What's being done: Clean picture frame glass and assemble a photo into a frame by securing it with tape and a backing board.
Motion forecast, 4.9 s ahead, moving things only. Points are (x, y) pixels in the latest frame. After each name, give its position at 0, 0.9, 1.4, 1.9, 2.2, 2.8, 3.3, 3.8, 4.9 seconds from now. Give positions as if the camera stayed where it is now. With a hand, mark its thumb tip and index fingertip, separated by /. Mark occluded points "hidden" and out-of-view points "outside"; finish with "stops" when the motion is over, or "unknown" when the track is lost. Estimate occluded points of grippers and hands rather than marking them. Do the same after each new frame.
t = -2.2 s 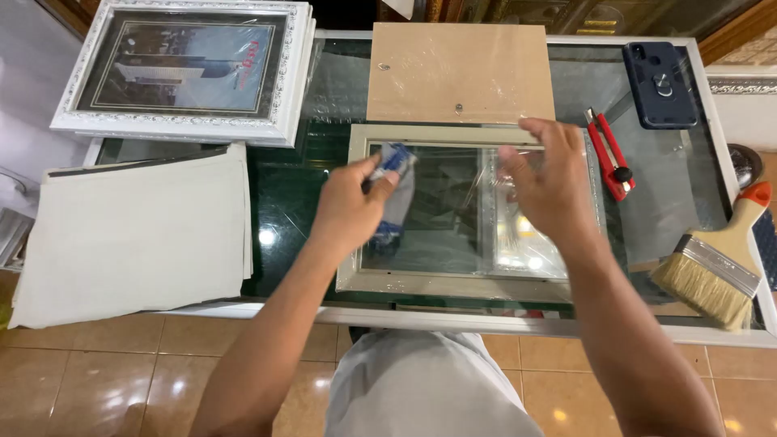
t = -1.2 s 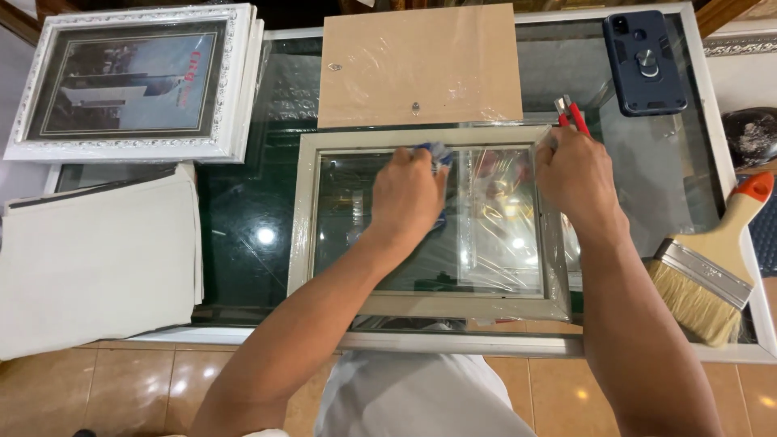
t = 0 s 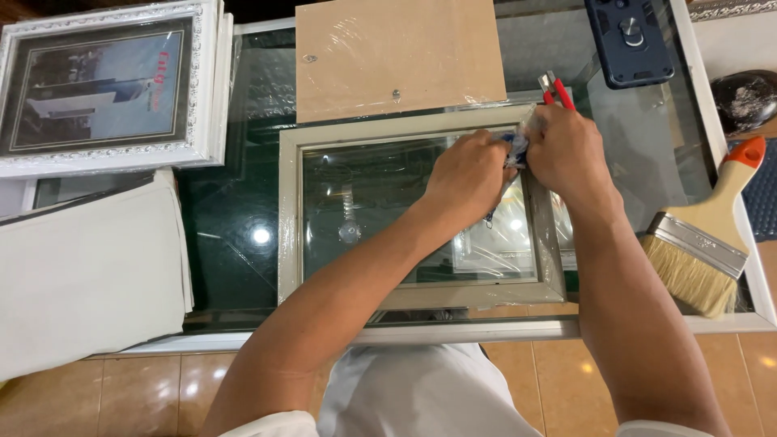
blue and grey cloth: (514, 158) (513, 196) (515, 135) (516, 194) (529, 225) (432, 264) (330, 241) (467, 215) (310, 167)
left hand: (512, 172)/(503, 157) (511, 211)/(499, 191) (511, 144)/(496, 118) (507, 205)/(505, 180) (509, 232)/(525, 218) (403, 275)/(435, 281) (340, 252)/(331, 211) (306, 202)/(264, 164) (296, 187)/(282, 164)
right hand: (534, 133)/(535, 128) (529, 127)/(541, 127) (536, 129)/(543, 112) (526, 131)/(543, 118) (530, 129)/(547, 120) (533, 132)/(543, 126) (471, 180)/(482, 141) (461, 219)/(466, 203) (328, 182)/(305, 152)

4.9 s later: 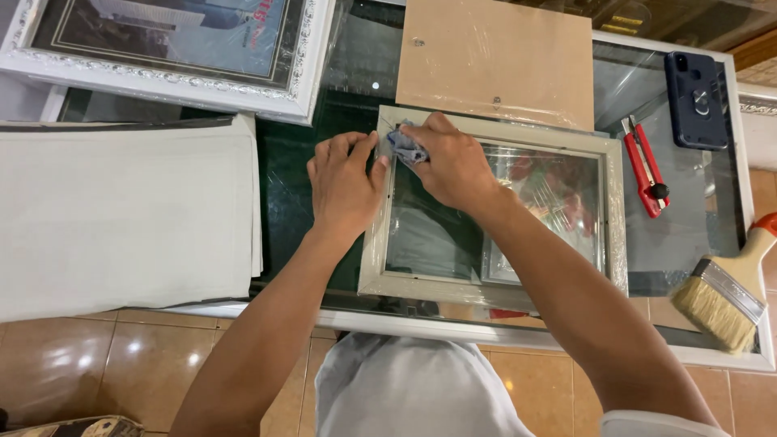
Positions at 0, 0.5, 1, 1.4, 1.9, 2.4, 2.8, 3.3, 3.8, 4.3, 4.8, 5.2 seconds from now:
blue and grey cloth: (404, 146) (482, 260) (591, 277) (507, 266) (397, 244) (510, 182) (436, 198) (433, 209) (518, 228) (451, 206) (426, 220) (429, 169)
left hand: (383, 162)/(374, 135) (389, 165)/(371, 133) (405, 307)/(353, 212) (408, 306)/(353, 212) (409, 308)/(353, 208) (412, 308)/(355, 205) (410, 311)/(355, 209) stops
right hand: (418, 165)/(405, 129) (503, 277)/(468, 246) (619, 297)/(588, 262) (544, 272)/(505, 250) (424, 250)/(401, 228) (514, 208)/(528, 167) (444, 221)/(446, 177) (437, 232)/(441, 185) (536, 240)/(534, 191) (474, 229)/(475, 187) (443, 247)/(440, 202) (450, 193)/(430, 146)

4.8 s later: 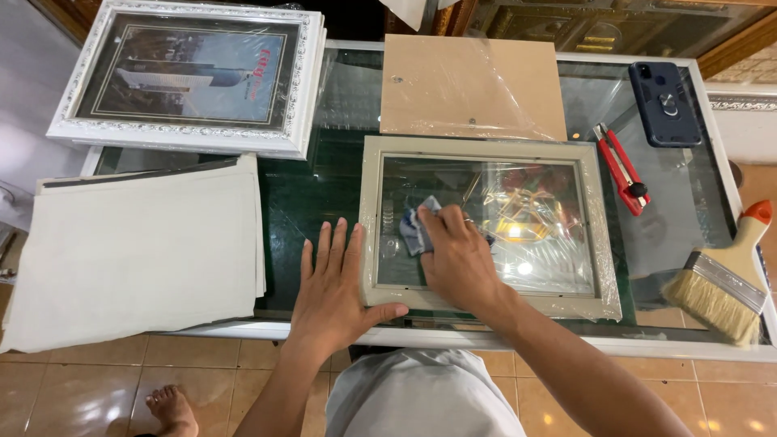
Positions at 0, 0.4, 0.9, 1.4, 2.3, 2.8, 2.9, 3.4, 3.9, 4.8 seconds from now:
blue and grey cloth: (418, 227) (415, 180) (395, 244) (402, 197) (530, 173) (522, 177) (521, 178) (520, 175) (510, 180) (391, 260)
right hand: (436, 250)/(429, 209) (436, 200)/(414, 159) (422, 262)/(388, 227) (424, 211)/(395, 179) (545, 188)/(538, 159) (532, 195)/(533, 162) (530, 196)/(532, 163) (532, 195)/(532, 161) (517, 203)/(526, 164) (420, 274)/(389, 236)

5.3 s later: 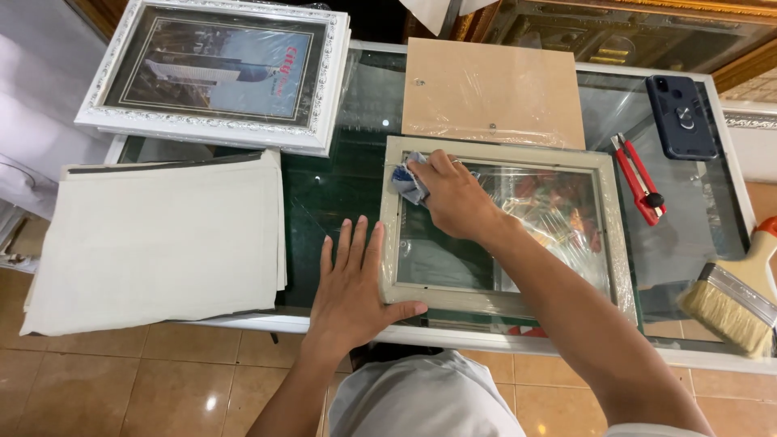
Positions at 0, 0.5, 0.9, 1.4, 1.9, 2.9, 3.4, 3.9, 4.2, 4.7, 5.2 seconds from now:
blue and grey cloth: (409, 181) (411, 268) (520, 236) (531, 252) (414, 263) (446, 232) (434, 200) (562, 182) (410, 167) (428, 255) (455, 272)
left hand: (429, 311)/(374, 223) (427, 311)/(375, 223) (427, 313)/(372, 223) (427, 313)/(372, 223) (426, 310)/(373, 223) (426, 311)/(374, 224) (428, 313)/(374, 225) (426, 313)/(372, 224) (427, 311)/(374, 224) (422, 308)/(367, 225) (433, 252)/(438, 205)
right hand: (432, 195)/(412, 162) (438, 287)/(406, 249) (533, 253)/(519, 222) (556, 276)/(536, 242) (443, 280)/(421, 254) (451, 234)/(452, 206) (435, 229)/(447, 201) (562, 203)/(584, 185) (437, 185)/(422, 154) (448, 275)/(423, 249) (467, 252)/(448, 236)

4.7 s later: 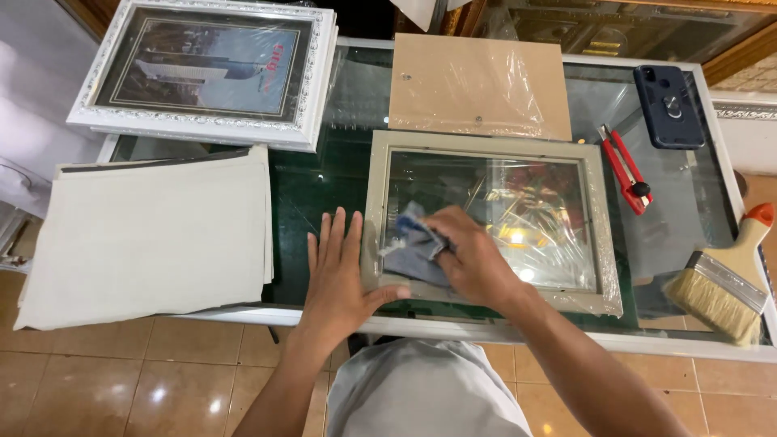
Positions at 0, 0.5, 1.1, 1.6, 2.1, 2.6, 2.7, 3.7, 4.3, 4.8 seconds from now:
blue and grey cloth: (415, 246) (441, 260) (417, 154) (426, 182) (545, 164) (585, 190) (591, 212) (443, 214) (736, 145) (691, 186)
left hand: (410, 298)/(356, 219) (414, 239)/(422, 196) (421, 165)/(403, 126) (424, 165)/(415, 161) (535, 177)/(526, 176) (571, 203)/(567, 193) (567, 229)/(568, 221) (446, 202)/(441, 182) (379, 139)/(366, 120) (380, 155)/(370, 129)
right hand: (435, 266)/(410, 241) (450, 240)/(432, 226) (522, 175)/(532, 164) (578, 160)/(592, 147) (580, 165)/(587, 151) (577, 165)/(587, 152) (575, 163)/(588, 150) (556, 179)/(576, 143) (711, 172)/(749, 147) (710, 216)/outside

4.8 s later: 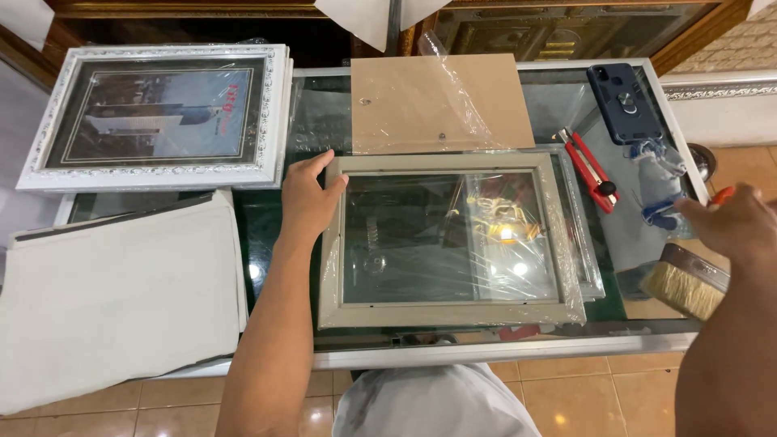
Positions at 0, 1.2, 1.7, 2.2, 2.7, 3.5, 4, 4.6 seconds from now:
wide paintbrush with orange-tipped handle: (704, 257) (438, 170) (545, 180) (461, 240) (602, 252) (391, 311) (433, 246) (522, 250)
left hand: (347, 178)/(334, 152) (340, 170)/(339, 156) (339, 167)/(337, 155) (374, 293)/(332, 232) (384, 313)/(334, 251) (398, 340)/(323, 251) (399, 338)/(327, 248) (398, 336)/(329, 250)
right hand: (677, 203)/(742, 200) (461, 156)/(453, 154) (545, 173)/(539, 160) (457, 233)/(453, 206) (591, 250)/(585, 223) (398, 327)/(383, 296) (441, 263)/(429, 237) (523, 271)/(511, 237)

